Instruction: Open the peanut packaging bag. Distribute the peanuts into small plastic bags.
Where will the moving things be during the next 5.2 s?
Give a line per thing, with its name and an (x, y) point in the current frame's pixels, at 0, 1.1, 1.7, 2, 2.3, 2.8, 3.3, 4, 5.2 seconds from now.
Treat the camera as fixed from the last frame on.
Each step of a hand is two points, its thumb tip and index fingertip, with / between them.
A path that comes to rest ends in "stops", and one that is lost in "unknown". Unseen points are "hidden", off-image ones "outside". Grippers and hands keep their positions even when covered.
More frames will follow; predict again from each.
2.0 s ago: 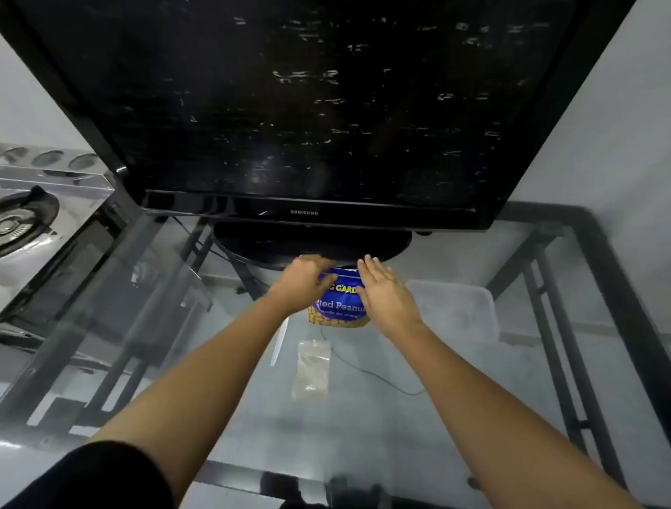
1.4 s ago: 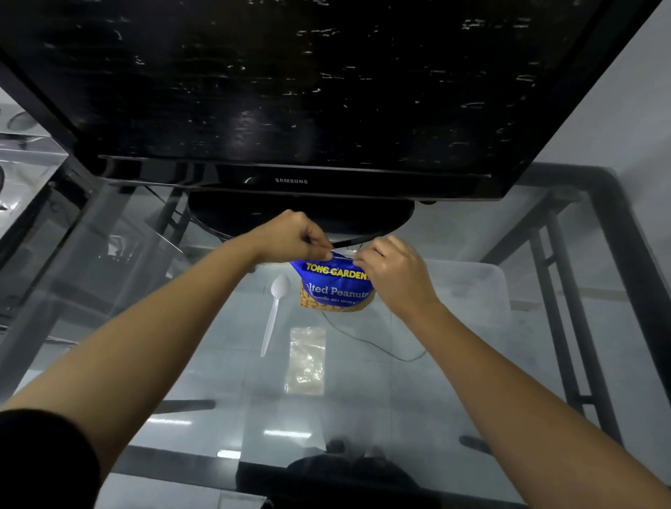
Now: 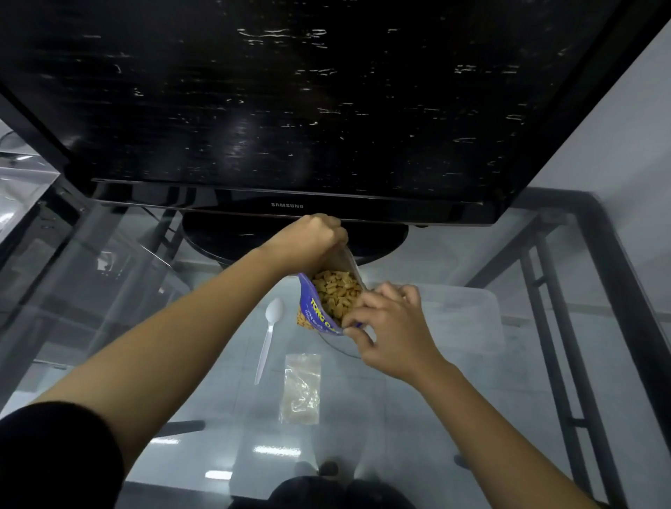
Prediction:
white plastic spoon: (268, 335) (273, 332) (303, 259) (312, 266) (306, 264) stops
small clear zip bag: (301, 388) (301, 388) (301, 388) (301, 388) (301, 388) (302, 394) (315, 399) (344, 360) (374, 298)
left hand: (332, 248)/(336, 244) (265, 356)/(256, 358) (293, 239)/(290, 236) (308, 240)/(301, 247) (282, 262)/(274, 253) (292, 379)/(291, 371) (292, 361)/(297, 366) (314, 338)/(321, 337) (304, 241)/(288, 239)
right hand: (346, 325)/(348, 326) (351, 288)/(365, 260) (354, 291)/(365, 261) (354, 293)/(365, 261) (366, 306)/(387, 276) (333, 404)/(350, 366) (330, 382)/(331, 363) (359, 374)/(371, 326) (347, 302)/(366, 275)

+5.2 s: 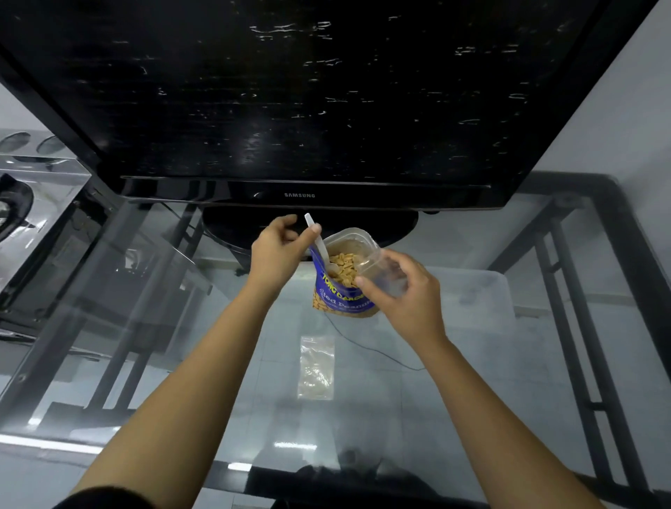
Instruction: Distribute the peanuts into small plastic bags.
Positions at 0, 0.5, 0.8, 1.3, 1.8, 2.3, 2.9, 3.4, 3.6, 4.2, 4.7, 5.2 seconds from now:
white plastic spoon: (319, 241) (314, 251) (321, 253) (304, 234) (321, 207) (336, 230) (335, 252) (309, 223) (321, 210) (311, 167) (329, 247) (329, 247)
small clear zip bag: (382, 273) (381, 270) (383, 270) (379, 258) (362, 254) (396, 251) (394, 265) (378, 253) (370, 250) (377, 252) (404, 355) (423, 380)
left hand: (315, 224)/(301, 224) (308, 232)/(312, 239) (310, 230)/(314, 238) (281, 211)/(286, 216) (310, 177)/(315, 189) (332, 215)/(335, 224) (317, 230)/(322, 237) (279, 200)/(284, 205) (301, 179)/(307, 186) (294, 127)/(299, 138) (317, 301)/(305, 285) (313, 346)/(311, 342)
right hand: (357, 278)/(375, 253) (361, 274)/(377, 253) (361, 274)/(377, 254) (360, 269)/(379, 243) (340, 261)/(362, 241) (379, 248)/(400, 235) (380, 260)/(393, 250) (363, 261)/(382, 235) (349, 257)/(369, 234) (378, 261)/(397, 231) (406, 360)/(412, 337) (423, 383)/(429, 363)

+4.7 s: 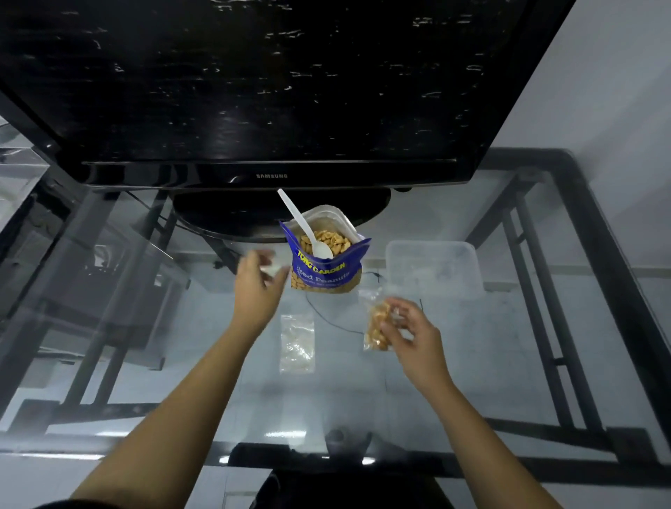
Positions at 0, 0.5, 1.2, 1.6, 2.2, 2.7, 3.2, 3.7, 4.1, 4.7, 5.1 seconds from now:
white plastic spoon: (304, 225) (304, 225) (304, 225) (304, 225) (304, 225) (304, 225) (311, 227) (323, 233) (316, 223) (309, 237) (293, 227)
small clear zip bag: (379, 321) (400, 347) (398, 354) stops
small clear zip bag: (298, 343) (299, 345) (338, 307) (340, 294) (329, 280) (338, 255) (361, 243) (365, 246) (365, 248) (363, 247) (366, 238)
left hand: (294, 278)/(281, 263) (292, 323)/(291, 319) (311, 292)/(318, 287) (306, 281)/(317, 279) (310, 266)/(318, 266) (293, 215)/(293, 223) (298, 206)/(294, 216) (321, 214)/(320, 221) (311, 204)/(309, 208) (288, 210)/(294, 221) (265, 202)/(273, 212)
right hand: (381, 326)/(385, 303) (399, 350)/(405, 331) (347, 310)/(367, 269) (372, 302)/(377, 253) (308, 296)/(328, 247) (320, 266)/(335, 236) (341, 248)/(356, 231) (346, 249)/(359, 231) (347, 251)/(360, 234) (347, 249)/(356, 234) (349, 247)/(365, 226)

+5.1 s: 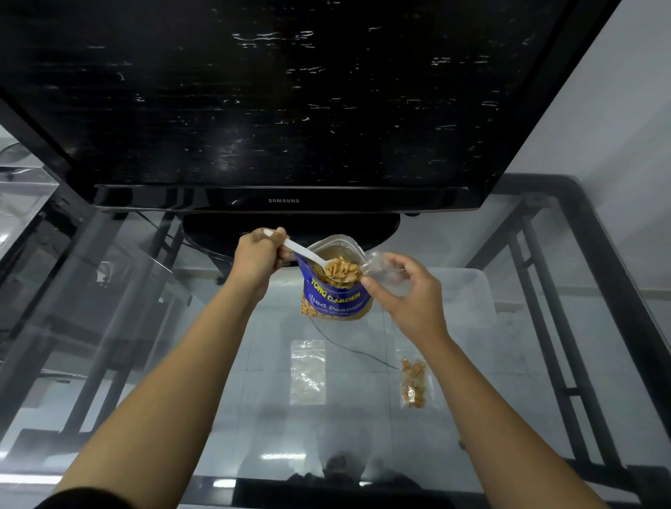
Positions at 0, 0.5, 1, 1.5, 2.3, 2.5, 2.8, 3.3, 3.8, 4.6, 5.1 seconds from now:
white plastic spoon: (305, 253) (299, 228) (335, 179) (316, 262) (316, 256) (306, 250) (294, 225) (353, 200) (326, 235) (316, 264) (316, 264)
small clear zip bag: (385, 271) (363, 264) (365, 252) (374, 264) (379, 262) (376, 261) (361, 261) (365, 256) (372, 279) (394, 384) (395, 384)
small clear zip bag: (308, 373) (308, 373) (308, 373) (308, 373) (308, 373) (308, 373) (308, 373) (308, 373) (308, 373) (312, 374) (339, 340)
left hand: (280, 230)/(287, 240) (275, 198)/(283, 208) (335, 130)/(326, 149) (308, 239)/(306, 253) (296, 227)/(302, 241) (280, 224)/(287, 235) (264, 196)/(272, 205) (360, 161)/(350, 179) (319, 201)/(319, 212) (302, 353)/(299, 346) (321, 325)/(330, 331)
right hand: (366, 278)/(381, 256) (341, 271)/(361, 246) (343, 253)/(364, 228) (357, 267)/(373, 246) (363, 266)/(375, 248) (358, 270)/(374, 246) (345, 273)/(364, 246) (348, 262)/(368, 227) (371, 282)/(377, 263) (401, 386)/(399, 363) (361, 355)/(373, 325)

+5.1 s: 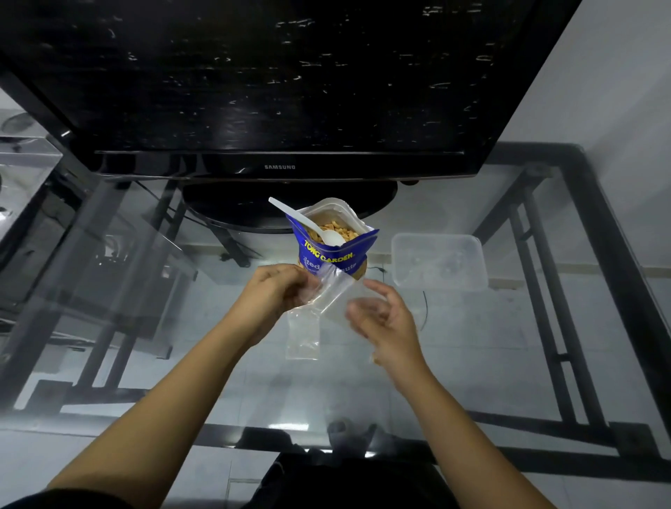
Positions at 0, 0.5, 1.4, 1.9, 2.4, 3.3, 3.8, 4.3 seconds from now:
white plastic spoon: (307, 222) (307, 222) (308, 221) (314, 213) (307, 220) (306, 219) (292, 208) (306, 184)
small clear zip bag: (327, 291) (340, 280) (370, 242) (370, 234) (371, 236) (361, 231) (368, 220) (349, 218)
left hand: (311, 280)/(319, 285) (314, 268)/(317, 260) (290, 199)/(285, 205) (314, 212)/(314, 206) (290, 198)/(294, 205) (283, 197)/(294, 209) (258, 183)/(269, 191) (284, 149)/(294, 162)
right hand: (349, 308)/(361, 280) (375, 293)/(381, 241) (344, 253)/(361, 227) (349, 252)/(362, 229) (349, 254)/(363, 227) (344, 249)/(356, 223) (350, 238)/(368, 213) (331, 235)/(348, 210)

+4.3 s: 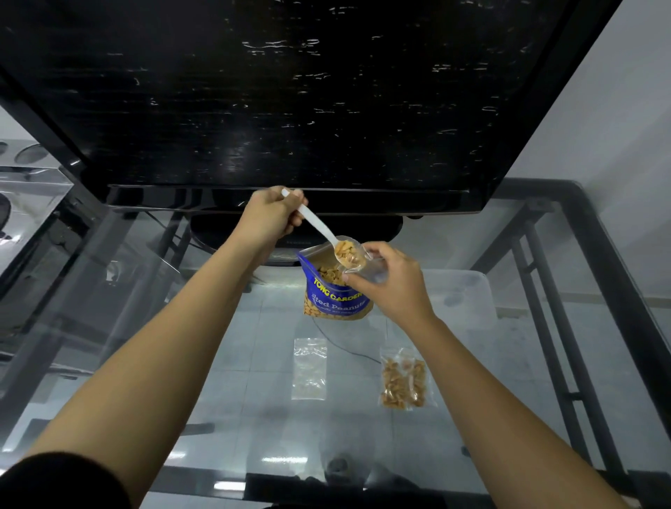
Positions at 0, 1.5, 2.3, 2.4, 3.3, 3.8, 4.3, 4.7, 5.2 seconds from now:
white plastic spoon: (319, 225) (328, 260) (301, 223) (310, 222) (366, 201) (332, 182) (318, 261) stops
small clear zip bag: (366, 265) (383, 273) (368, 262) (365, 260) (361, 269) (379, 274) (378, 375) (377, 377) (381, 384)
small clear zip bag: (309, 368) (309, 368) (309, 368) (309, 368) (309, 368) (309, 368) (309, 368) (313, 373) (336, 348)
left hand: (298, 191)/(308, 204) (310, 238)/(319, 248) (274, 194)/(284, 204) (285, 189)/(295, 201) (379, 158)/(374, 175) (331, 137)/(330, 154) (294, 300)/(280, 284) (306, 352)/(304, 340) (325, 344)/(323, 333)
right hand: (343, 275)/(359, 249) (365, 274)/(383, 255) (349, 269)/(368, 247) (344, 267)/(364, 246) (363, 269)/(381, 233) (381, 271)/(393, 255) (379, 378)/(374, 356) (390, 404)/(379, 370) (343, 363)/(359, 330)

